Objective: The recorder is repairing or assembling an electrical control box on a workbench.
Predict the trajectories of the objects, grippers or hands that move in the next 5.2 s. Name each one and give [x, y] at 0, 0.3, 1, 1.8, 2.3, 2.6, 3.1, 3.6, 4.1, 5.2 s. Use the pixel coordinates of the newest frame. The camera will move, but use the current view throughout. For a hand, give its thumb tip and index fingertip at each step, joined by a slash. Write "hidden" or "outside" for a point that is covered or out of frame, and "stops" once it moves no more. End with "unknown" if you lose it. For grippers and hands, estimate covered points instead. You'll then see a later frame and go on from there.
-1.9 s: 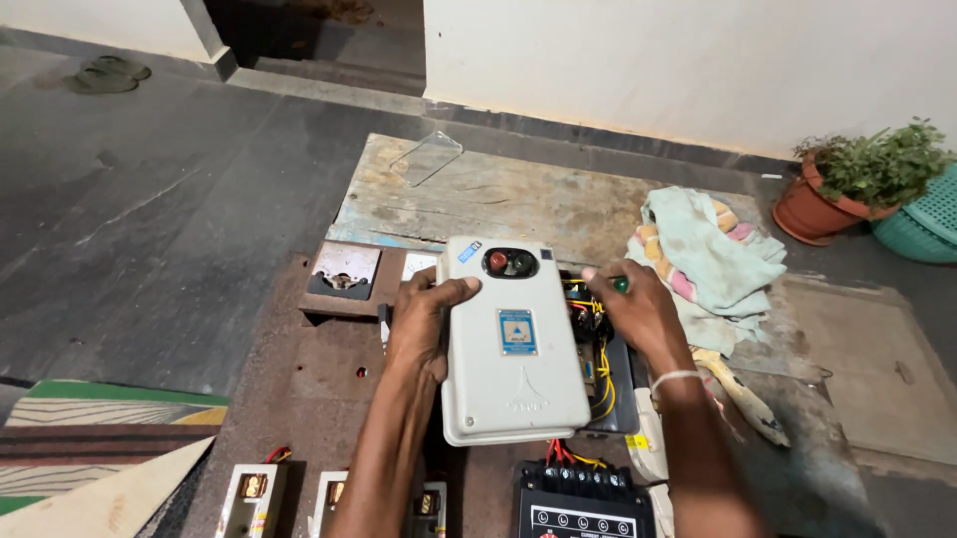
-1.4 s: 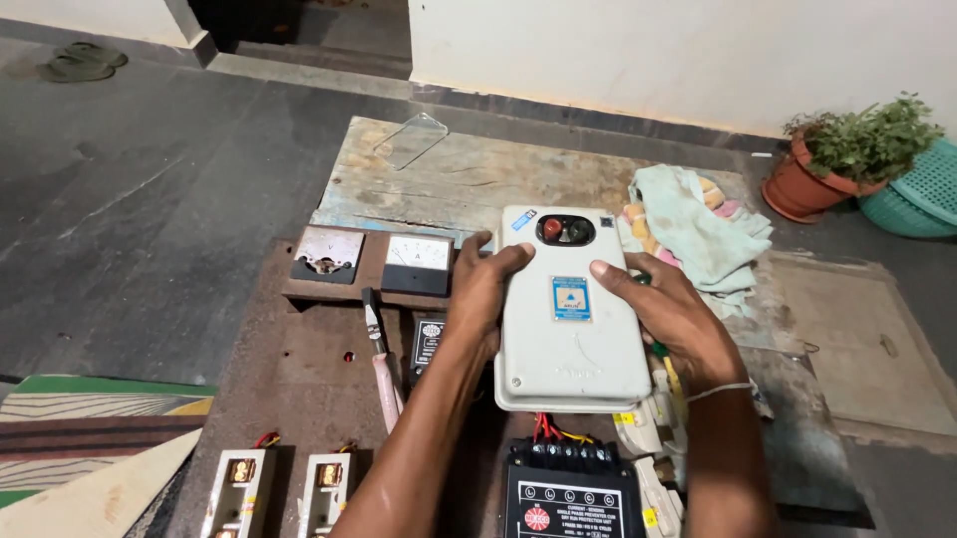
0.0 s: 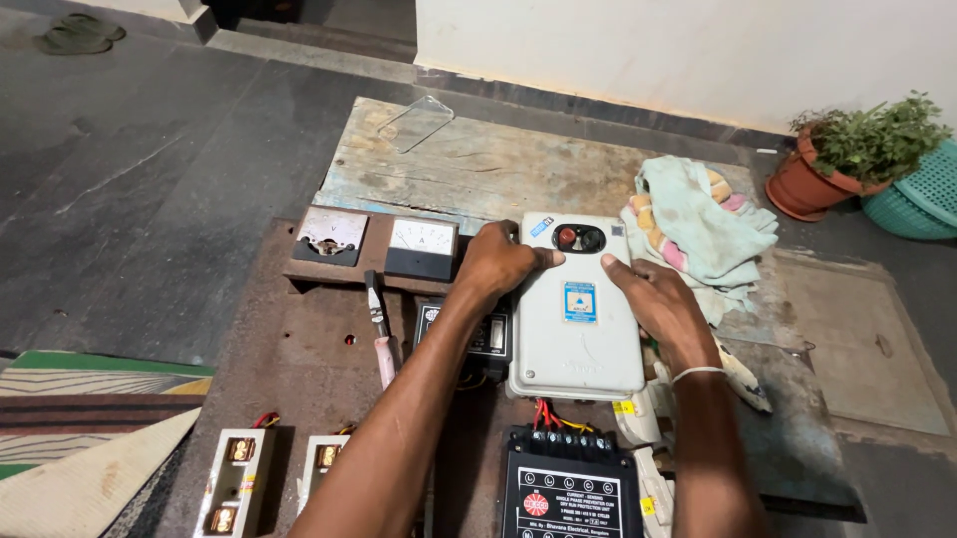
left hand: [560, 261]/[531, 246] [551, 252]/[524, 241] [549, 249]/[535, 232] [502, 377]/[508, 297] [472, 377]/[505, 296] [470, 378]/[504, 297] [483, 391]/[505, 295] [509, 400]/[506, 294] [571, 297]/[529, 254] [567, 297]/[528, 291]
right hand: [607, 262]/[616, 278] [602, 267]/[634, 274] [598, 260]/[615, 281] [602, 257]/[621, 272] [604, 256]/[623, 273] [604, 257]/[623, 271] [596, 259]/[624, 268] [568, 267]/[627, 266] [562, 264]/[602, 220] [577, 254]/[635, 242]

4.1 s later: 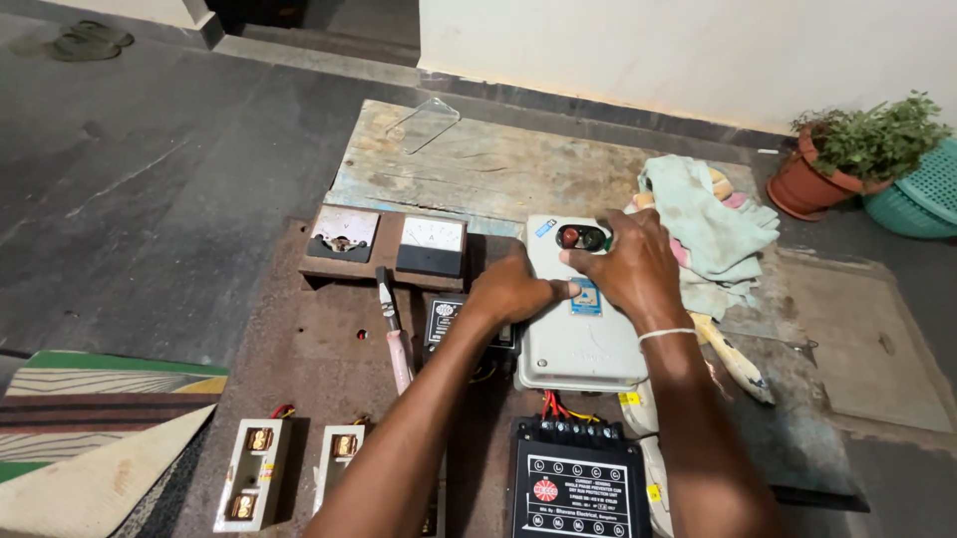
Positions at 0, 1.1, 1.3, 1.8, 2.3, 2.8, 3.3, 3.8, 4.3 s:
green-handled screwdriver: hidden hidden hidden hidden hidden hidden [674, 305] [599, 295] [598, 295]
left hand: [574, 293]/[532, 252] [570, 293]/[531, 288] [566, 294]/[533, 286] [566, 287]/[547, 278] [566, 273]/[538, 253] [580, 322]/[522, 263] [576, 318]/[526, 252] [578, 310]/[518, 251] [575, 310]/[514, 250]
right hand: [564, 261]/[602, 218] [579, 251]/[635, 239] [578, 255]/[632, 243] [573, 258]/[628, 248] [575, 257]/[628, 244] [575, 255]/[631, 247] [675, 175]/[652, 209] [646, 163]/[603, 195] [629, 173]/[585, 182]

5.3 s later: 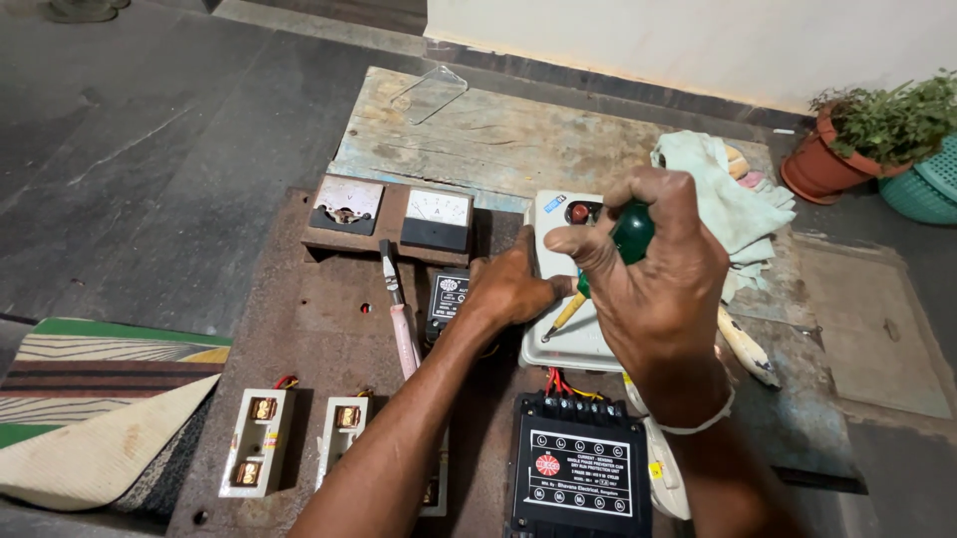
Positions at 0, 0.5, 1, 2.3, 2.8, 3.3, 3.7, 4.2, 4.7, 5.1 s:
green-handled screwdriver: [601, 266] [602, 266] [587, 278] [594, 268] [578, 277] [599, 275] [607, 278] [584, 282] [630, 258] [607, 249]
left hand: [581, 288]/[519, 223] [582, 288]/[526, 225] [579, 284]/[532, 227] [574, 285]/[521, 222] [576, 279]/[546, 230] [580, 286]/[542, 232] [583, 285]/[531, 227] [575, 279]/[524, 217] [574, 296]/[538, 210] [546, 327]/[566, 321]
right hand: [552, 231]/[612, 205] [573, 263]/[599, 200] [565, 278]/[568, 220] [572, 267]/[575, 201] [562, 287]/[559, 221] [587, 264]/[588, 205] [585, 253]/[607, 208] [573, 282]/[568, 216] [633, 223]/[647, 171] [587, 218]/[616, 170]

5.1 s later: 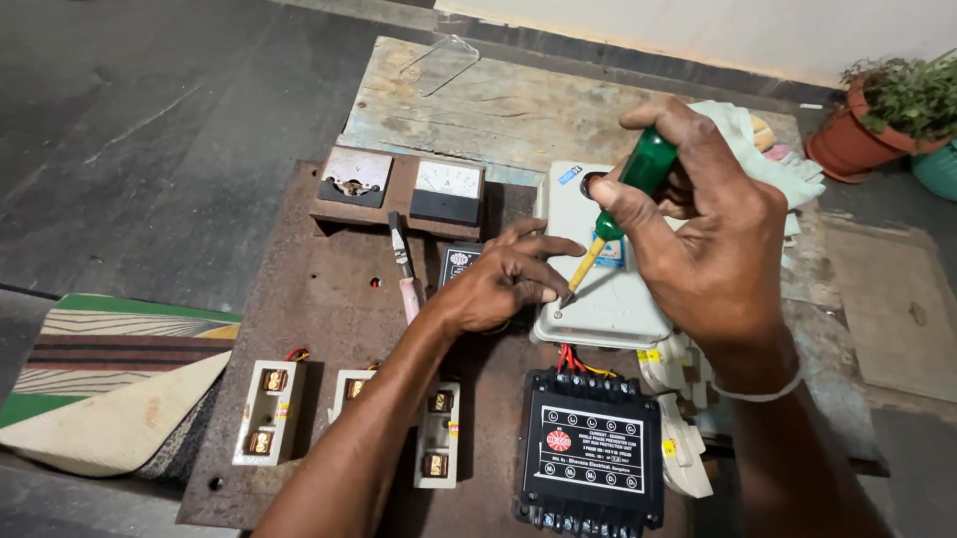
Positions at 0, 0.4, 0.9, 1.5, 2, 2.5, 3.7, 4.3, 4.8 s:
green-handled screwdriver: [616, 214] [610, 216] [603, 221] [595, 277] [612, 227] [602, 227] [611, 241] [607, 244] [602, 263]
left hand: [554, 302]/[574, 297] [558, 315]/[567, 306] [560, 316]/[566, 308] [556, 320]/[572, 311] [556, 313]/[571, 305] [562, 314]/[571, 305] [549, 314]/[573, 308] [554, 317]/[576, 314] [561, 324]/[573, 314]
right hand: [596, 181]/[627, 128] [578, 184]/[617, 111] [564, 197]/[609, 115] [580, 268]/[583, 224] [614, 194]/[616, 126] [596, 204]/[584, 118] [620, 227]/[599, 159] [612, 231]/[587, 163] [604, 274]/[580, 214]

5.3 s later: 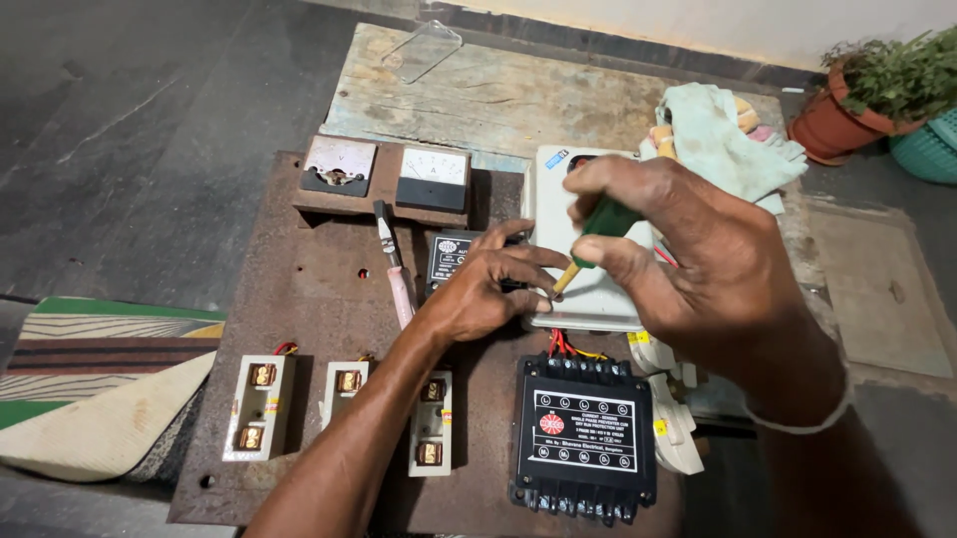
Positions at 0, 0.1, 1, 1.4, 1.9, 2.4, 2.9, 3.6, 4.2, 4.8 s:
green-handled screwdriver: [594, 241] [593, 241] [613, 237] [598, 234] [615, 229] [618, 229] [632, 231] [623, 230] [622, 223] [632, 232]
right hand: [568, 251]/[575, 188] [586, 247]/[575, 183] [606, 247]/[599, 171] [579, 240]/[568, 166] [585, 230]/[601, 156] [605, 216]/[620, 145] [632, 223]/[643, 177] [624, 208]/[638, 185] [607, 207]/[632, 159] [634, 213]/[652, 195]

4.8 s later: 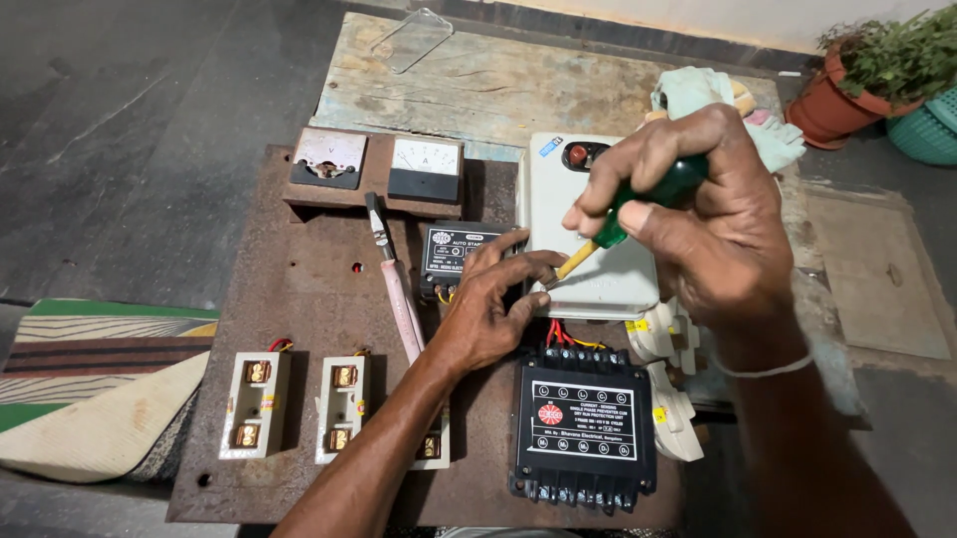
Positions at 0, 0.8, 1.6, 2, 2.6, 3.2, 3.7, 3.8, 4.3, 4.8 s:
green-handled screwdriver: [619, 223] [597, 221] [608, 221] [611, 209] [603, 210] [586, 215] [594, 205] stops
right hand: [621, 203]/[639, 184] [658, 103]/[645, 169] [659, 127]/[622, 173] [705, 79]/[657, 138] [656, 107]/[622, 123] [595, 167]/[569, 132] [593, 180]/[583, 132] [612, 192]/[581, 135] [587, 211]/[571, 132] [561, 178]/[569, 112]

